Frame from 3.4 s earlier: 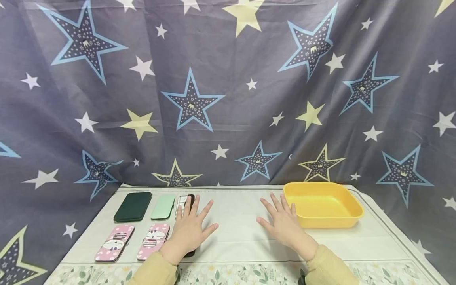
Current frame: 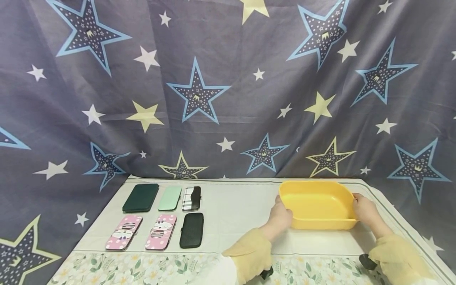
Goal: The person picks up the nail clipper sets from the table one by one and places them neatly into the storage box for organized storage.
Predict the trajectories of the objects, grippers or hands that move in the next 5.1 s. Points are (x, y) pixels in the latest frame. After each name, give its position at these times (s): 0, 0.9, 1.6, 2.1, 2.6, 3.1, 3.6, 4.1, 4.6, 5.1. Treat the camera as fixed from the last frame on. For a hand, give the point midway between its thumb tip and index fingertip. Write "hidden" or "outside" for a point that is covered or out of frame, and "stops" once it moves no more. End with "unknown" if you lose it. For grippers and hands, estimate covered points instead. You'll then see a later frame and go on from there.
yellow plastic storage box: (318, 205) (299, 211) (282, 215) (270, 219) (260, 224) stops
left hand: (273, 201) (252, 207) (234, 213) (223, 217) (211, 221) (209, 223) (209, 223) (201, 211) (191, 218) (192, 223)

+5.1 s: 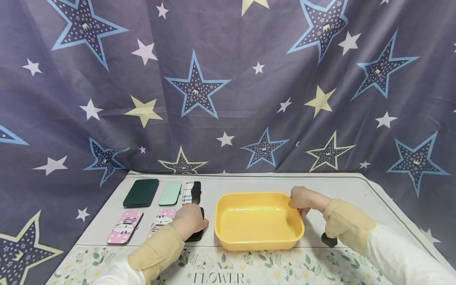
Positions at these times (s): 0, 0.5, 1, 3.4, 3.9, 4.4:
black nail clipper case: (195, 226) (195, 225) (197, 216) hidden hidden hidden
left hand: (192, 218) (191, 218) (194, 204) unknown

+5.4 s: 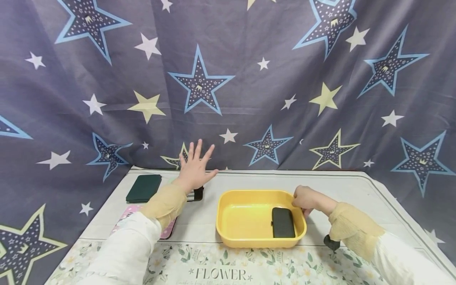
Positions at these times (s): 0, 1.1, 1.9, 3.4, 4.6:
black and white plaid nail clipper case: (195, 192) (195, 192) (198, 193) (213, 172) (256, 223)
left hand: (209, 158) (195, 184) (196, 184) (214, 156) (261, 207)

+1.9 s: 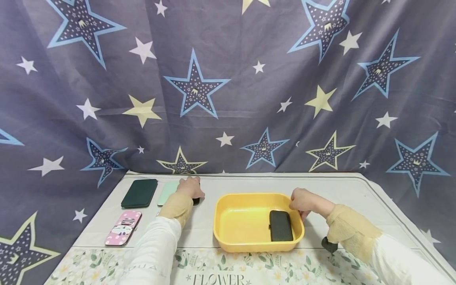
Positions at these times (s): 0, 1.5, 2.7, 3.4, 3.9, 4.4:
black and white plaid nail clipper case: (195, 197) (210, 176) (253, 226) (255, 229) stops
left hand: (192, 188) (211, 160) (259, 210) (259, 219) (261, 221) (254, 223)

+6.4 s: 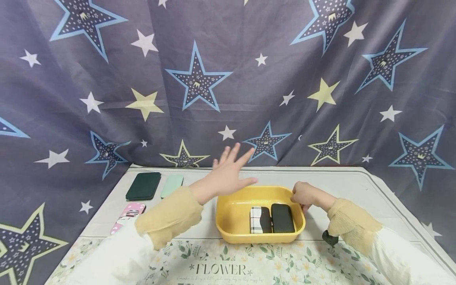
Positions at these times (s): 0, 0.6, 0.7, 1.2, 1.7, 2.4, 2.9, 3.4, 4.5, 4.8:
pink cartoon nail clipper case: (172, 216) (172, 216) (172, 216) (172, 216) (172, 216) (170, 219) (166, 217) (175, 201) (240, 210) (240, 218)

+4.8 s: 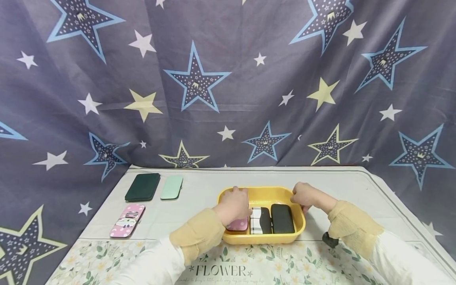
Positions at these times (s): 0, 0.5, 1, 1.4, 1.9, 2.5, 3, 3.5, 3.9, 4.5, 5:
left hand: (239, 203) (237, 207) (237, 209) (235, 212) (236, 215) (236, 214) (236, 187) (201, 161) (188, 168) (184, 179) (176, 182)

